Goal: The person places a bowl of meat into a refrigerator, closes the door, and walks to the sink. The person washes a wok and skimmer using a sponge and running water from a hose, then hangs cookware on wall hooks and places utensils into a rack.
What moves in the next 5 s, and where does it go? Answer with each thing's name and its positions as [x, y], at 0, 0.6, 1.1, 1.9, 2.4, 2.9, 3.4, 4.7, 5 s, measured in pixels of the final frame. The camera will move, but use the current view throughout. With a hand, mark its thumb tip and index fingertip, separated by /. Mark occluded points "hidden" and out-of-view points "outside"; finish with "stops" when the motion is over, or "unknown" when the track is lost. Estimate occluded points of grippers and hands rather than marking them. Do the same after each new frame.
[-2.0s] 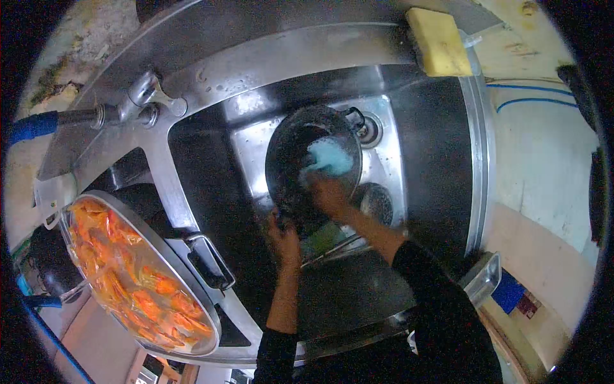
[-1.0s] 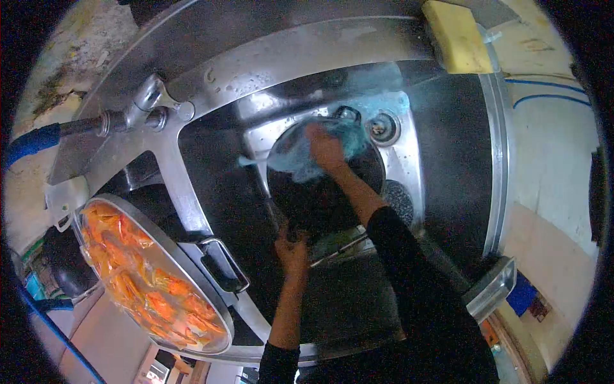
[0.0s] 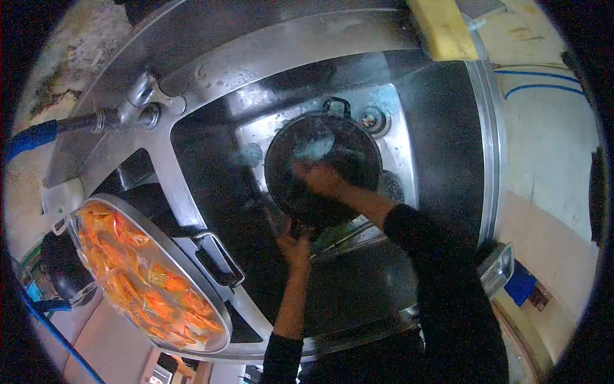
black two-handled wok: [322, 169] [321, 170] [311, 170] [310, 179] [311, 176] [308, 175] [306, 181] [311, 266] [309, 245]
dark scouring pad: [301, 169] [290, 184] [271, 172] [298, 156] [314, 146] hidden hidden hidden hidden
left hand: [308, 228]/[290, 221] [306, 232]/[291, 221] [305, 232]/[287, 224] [290, 235]/[277, 229] [292, 235]/[279, 225] [292, 232]/[279, 219] [279, 232]/[264, 218] [291, 232]/[269, 211] [290, 231]/[270, 214]
right hand: [299, 172]/[291, 157] [301, 188]/[293, 173] [288, 165]/[280, 149] [276, 143]/[275, 137] [300, 172]/[298, 163] [298, 156]/[295, 141] [383, 199]/[381, 187] unknown

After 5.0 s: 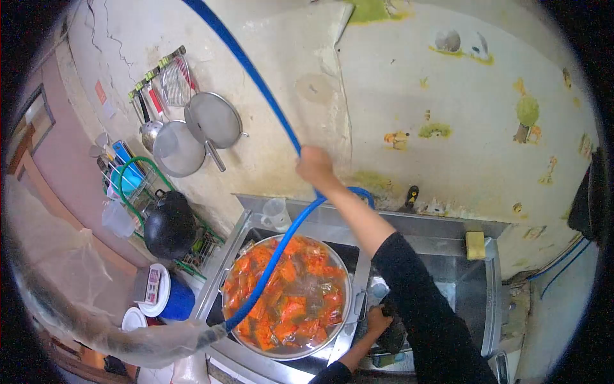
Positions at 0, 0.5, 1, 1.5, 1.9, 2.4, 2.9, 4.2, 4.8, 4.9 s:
black two-handled wok: [391, 328] [401, 314] [409, 278] [412, 302] [423, 302] [423, 298] [418, 288] [434, 257] [423, 297] [421, 302]
blue water hose: [251, 72] [296, 73] [319, 123] [327, 116] [337, 109] [326, 112] [316, 109] [315, 133] [336, 103] [336, 111]
left hand: [389, 315]/[383, 306] [395, 302]/[391, 297] [387, 267]/[386, 256] [408, 274]/[399, 260] [417, 278]/[415, 269] [414, 266]/[410, 264] [383, 258]/[387, 257] [403, 234]/[403, 228] [406, 260]/[405, 259] [403, 264]/[402, 265]
right hand: [302, 161]/[304, 159] [381, 211]/[389, 214] [397, 258]/[401, 260] [404, 248]/[407, 256] [430, 248]/[427, 252] [417, 257]/[417, 251] [404, 256]/[406, 250] [419, 290]/[421, 291] [426, 243]/[426, 242] [432, 246]/[431, 242]

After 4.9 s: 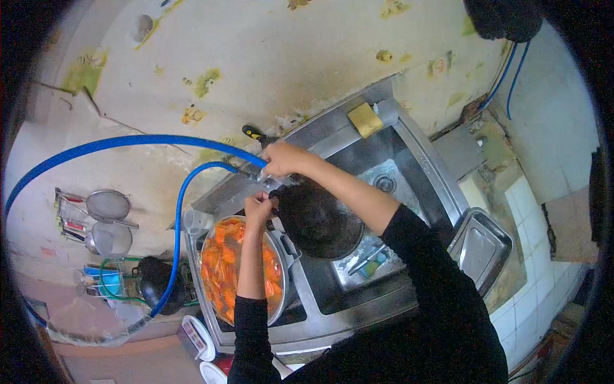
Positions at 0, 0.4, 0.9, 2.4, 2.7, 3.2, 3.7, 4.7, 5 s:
black two-handled wok: [319, 217] [314, 220] [316, 203] [329, 211] [324, 216] [313, 214] [305, 217] [308, 227] [312, 218]
blue water hose: [144, 139] [131, 136] [103, 140] [142, 135] [138, 147] [144, 135] [128, 140] [52, 148] [60, 163]
left hand: [273, 199]/[272, 200] [292, 201]/[295, 198] [304, 184]/[302, 182] [302, 204]/[297, 196] [280, 200]/[288, 198] [261, 201]/[273, 202] [255, 208]/[266, 206] [297, 191]/[293, 183] [305, 194]/[303, 186]
right hand: [268, 174]/[273, 168] [263, 179]/[269, 181] [245, 186]/[262, 190] [261, 191]/[275, 195] [257, 197]/[268, 207] [259, 179]/[266, 181] [261, 196]/[274, 198] [254, 199]/[270, 201] [254, 205]/[271, 207]

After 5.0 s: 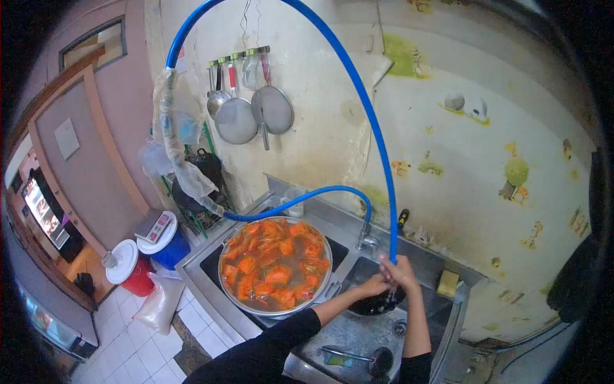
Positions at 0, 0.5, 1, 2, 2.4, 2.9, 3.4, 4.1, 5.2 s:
black two-handled wok: [375, 298] [384, 298] [373, 305] [243, 269] [237, 244] [233, 217] [226, 224] [221, 219] [215, 220]
blue water hose: [350, 69] [356, 60] [332, 112] stops
steel saucepan with black handle: [218, 105] [218, 105] [218, 105] [218, 105] [218, 105] [217, 107] [212, 106] [205, 108] [199, 106]
left hand: [393, 283]/[393, 277] [392, 281]/[389, 287] [354, 268]/[358, 281] [221, 231]/[224, 237] [221, 213]/[224, 218] [228, 208]/[228, 212] [231, 209]/[228, 212] [228, 205]/[226, 208] [226, 202]/[222, 208]
right hand: [382, 258]/[385, 270] [391, 259]/[393, 265] [410, 256]/[409, 258] [179, 256]/[191, 256] [193, 172]/[202, 172] [211, 86]/[220, 83] [211, 80]/[216, 84] [205, 85]/[209, 89] [224, 80]/[231, 83]

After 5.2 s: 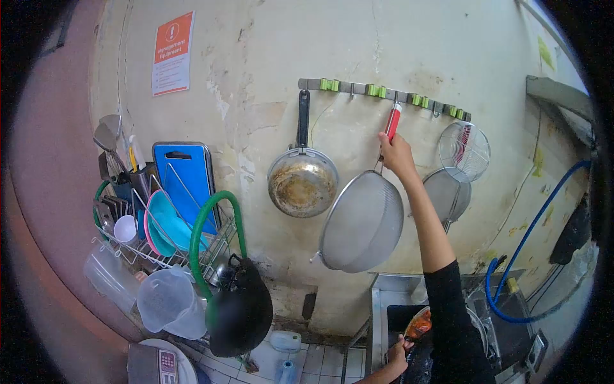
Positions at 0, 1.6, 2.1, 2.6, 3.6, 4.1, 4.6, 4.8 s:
black two-handled wok: [419, 360] hidden hidden [421, 373] [423, 371] [421, 373] [427, 374] [434, 370]
large mesh strainer with red and white handle: [362, 222] [321, 236] [292, 222] [370, 217] [374, 221] [376, 218] [377, 206] [377, 206]
right hand: [381, 135]/[387, 144] [316, 131]/[329, 133] [292, 127]/[304, 129] [390, 130]/[402, 133] [388, 138]/[400, 140] [388, 140]/[398, 143] [464, 196]/[472, 197] [463, 193]/[464, 194]

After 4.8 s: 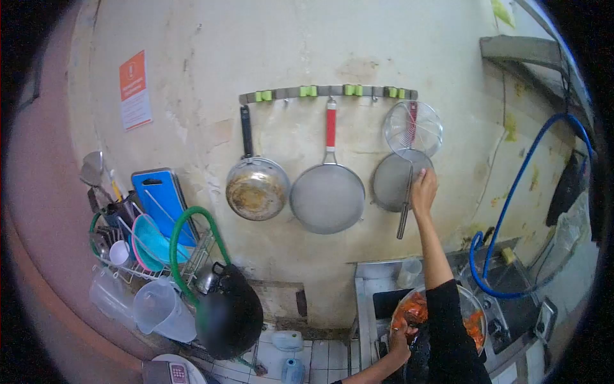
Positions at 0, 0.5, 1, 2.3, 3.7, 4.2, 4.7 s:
black two-handled wok: [418, 355] [412, 359] hidden [405, 354] [415, 350] [414, 349] [420, 339]
smaller mesh strainer with red handle: [401, 180] [401, 180] [401, 180] [401, 180] [332, 193] [339, 193] [334, 192]
round wire spider skimmer: [413, 130] [415, 127] [300, 120] [288, 130] stops
left hand: [403, 318]/[406, 321] [400, 318]/[404, 323] [400, 319]/[404, 322] [391, 318]/[398, 325] [391, 319]/[398, 327] [390, 318]/[398, 326] [406, 294]/[414, 305]
right hand: [419, 172]/[422, 173] [411, 161]/[413, 163] [322, 158]/[322, 166] [383, 153]/[393, 150] [332, 145]/[340, 144] [332, 134]/[341, 136] [339, 145]/[346, 140]

